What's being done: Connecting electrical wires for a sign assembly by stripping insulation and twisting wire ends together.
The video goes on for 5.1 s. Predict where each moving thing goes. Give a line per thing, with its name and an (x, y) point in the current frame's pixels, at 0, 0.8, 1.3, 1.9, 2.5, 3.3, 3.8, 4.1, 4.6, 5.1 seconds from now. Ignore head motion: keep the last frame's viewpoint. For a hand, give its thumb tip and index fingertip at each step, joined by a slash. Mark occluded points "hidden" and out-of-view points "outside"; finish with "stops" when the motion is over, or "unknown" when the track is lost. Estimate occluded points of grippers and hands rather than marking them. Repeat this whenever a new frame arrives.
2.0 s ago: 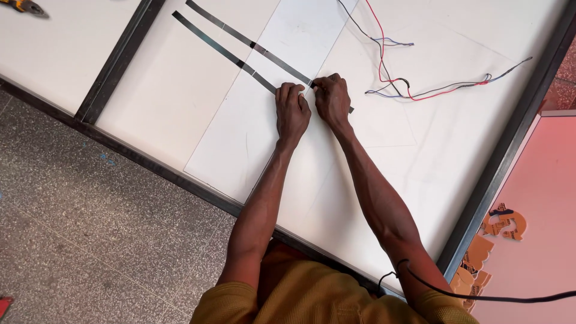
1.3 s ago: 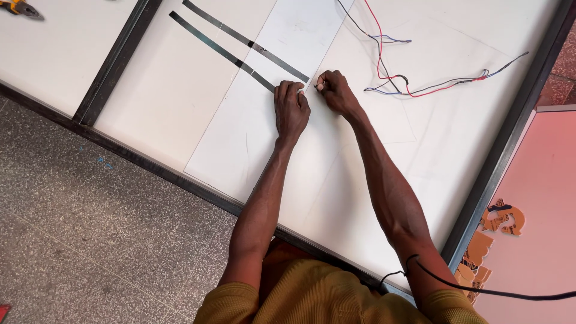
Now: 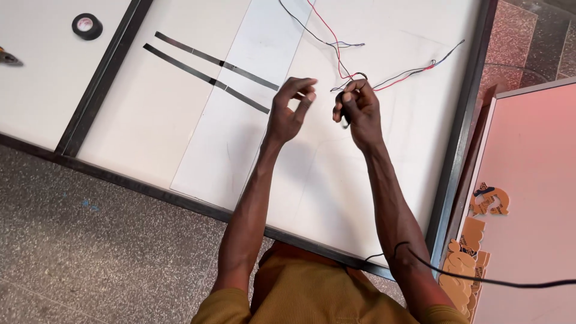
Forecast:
short black electrical tape strip: (345, 115) (331, 125) (324, 130) (316, 132) (373, 120) (363, 100) (364, 100) (361, 103) (359, 90) (365, 90)
left hand: (314, 93)/(317, 81) (320, 131)/(319, 128) (320, 134)/(317, 133) (311, 131)/(306, 130) (356, 105)/(363, 98) (350, 88)/(366, 84) (359, 91)/(365, 91) (356, 91)/(362, 94) (351, 91)/(356, 88) (349, 90)/(357, 90)
right hand: (345, 93)/(345, 90) (319, 142)/(322, 118) (328, 134)/(321, 129) (318, 135)/(318, 134) (373, 119)/(370, 119) (365, 98)/(362, 92) (364, 99)/(360, 93) (363, 98)/(357, 100) (360, 82)/(356, 83) (360, 77)/(358, 86)

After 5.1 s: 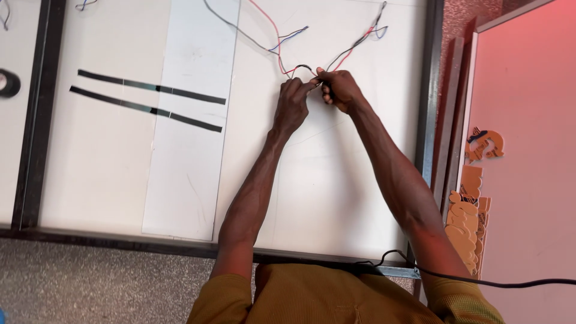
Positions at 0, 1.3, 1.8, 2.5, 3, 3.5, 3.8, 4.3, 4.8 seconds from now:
short black electrical tape strip: (324, 87) (319, 106) (312, 94) (319, 104) (312, 116) (316, 100) (322, 95) stops
red and black wire harness: (280, 58) (285, 56) (287, 66) (290, 66) (285, 62) (289, 67) (291, 65) stops
left hand: (307, 90)/(315, 88) (305, 99)/(311, 99) (305, 106)/(309, 97) (300, 114)/(315, 105) (306, 103)/(311, 104) (302, 110)/(314, 95) (297, 117)/(320, 105) (303, 100)/(315, 100) (309, 104)/(315, 105)
right hand: (314, 75)/(314, 83) (311, 95)/(311, 94) (314, 88)/(314, 84) (327, 109)/(317, 85) (313, 105)/(314, 105) (320, 91)/(320, 97) (315, 76)/(321, 81) (327, 97)/(320, 83) (322, 100)/(321, 96)

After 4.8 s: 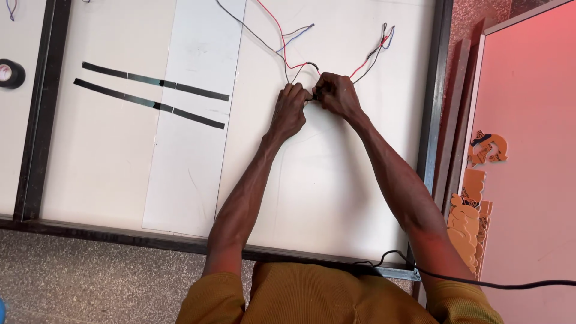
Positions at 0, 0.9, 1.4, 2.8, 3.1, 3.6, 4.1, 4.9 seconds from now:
left hand: (305, 101)/(310, 101) (312, 100)/(317, 99) (312, 109)/(313, 92) (312, 99)/(317, 92) (313, 98)/(315, 95) (310, 91)/(315, 99) (318, 105)/(314, 93) (318, 92)/(317, 94)
right hand: (318, 96)/(316, 93) (320, 103)/(317, 94) (320, 89)/(318, 90) (319, 92)/(315, 90) (322, 86)/(334, 54) (316, 110)/(313, 100) (318, 92)/(317, 91) (326, 96)/(320, 76)

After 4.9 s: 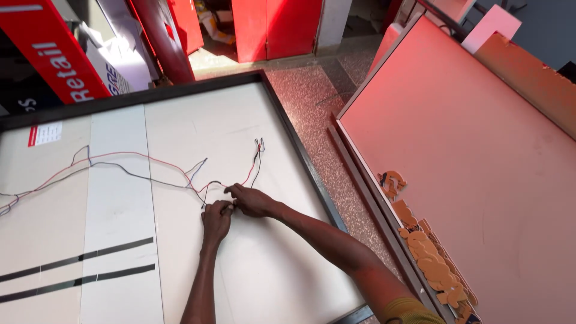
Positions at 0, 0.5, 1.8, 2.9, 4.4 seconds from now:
right hand: (237, 203)/(226, 191) (232, 208)/(230, 207) (229, 199)/(221, 188) (230, 203)/(227, 204) (231, 203)/(225, 192)

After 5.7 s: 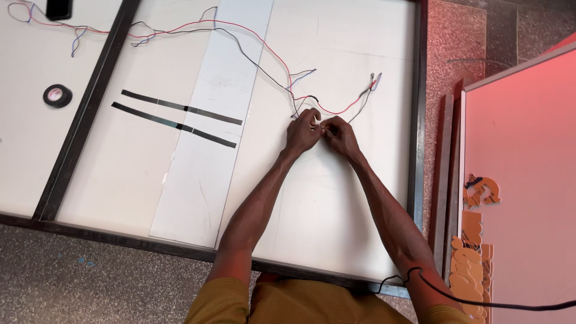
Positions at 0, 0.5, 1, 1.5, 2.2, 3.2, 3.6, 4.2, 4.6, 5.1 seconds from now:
short black electrical tape strip: (214, 139) (214, 139) (214, 139) (214, 139) (203, 135) (202, 136) (202, 136) (203, 136) (206, 137) (246, 131)
left hand: (320, 127)/(319, 121) (319, 137)/(317, 132) (292, 147)/(293, 132) (191, 150)/(180, 141) (185, 148)/(185, 143) (183, 147)/(185, 143) (187, 153)/(188, 147) (186, 151)/(185, 145) (187, 149)/(184, 143) (192, 143)/(190, 138)
right hand: (321, 131)/(319, 123) (324, 134)/(320, 123) (308, 149)/(299, 141) (211, 151)/(205, 145) (191, 135)/(189, 134) (189, 136)/(190, 136) (187, 138)/(189, 138) (187, 141)/(187, 136) (187, 138)/(190, 137) (232, 119)/(231, 119)

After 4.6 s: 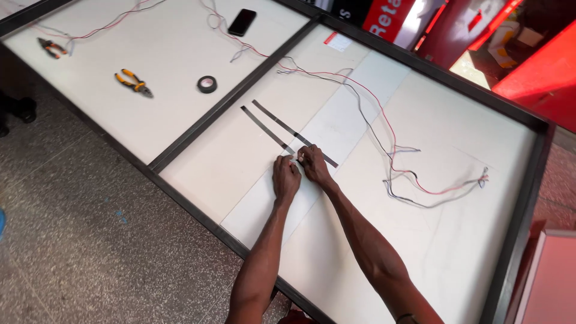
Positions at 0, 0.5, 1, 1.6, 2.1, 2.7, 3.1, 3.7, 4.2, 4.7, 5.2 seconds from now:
short black electrical tape strip: (300, 161) (348, 172) (397, 200) (394, 231) (396, 226) (384, 193) (375, 169) (375, 161) (378, 158) (378, 157) (385, 144)
red and black wire harness: (392, 157) (392, 157) (392, 157) (392, 157) (392, 157) (392, 157) (395, 146) (397, 141) (398, 139) (398, 140) (400, 132)
left hand: (293, 165)/(293, 159) (299, 162)/(299, 157) (405, 193)/(413, 179) (409, 227)/(411, 224) (411, 214)/(409, 213) (382, 152)/(387, 143) (387, 138)/(389, 139) (390, 137)/(400, 135) (390, 137)/(395, 137) (390, 138)/(389, 138) (387, 137)/(388, 132)
right hand: (297, 156)/(299, 157) (359, 158)/(357, 158) (402, 190)/(407, 175) (403, 226)/(401, 206) (408, 220)/(405, 217) (394, 179)/(391, 180) (387, 153)/(384, 154) (389, 143)/(387, 142) (391, 141)/(389, 139) (391, 139)/(385, 142) (395, 132)/(392, 133)

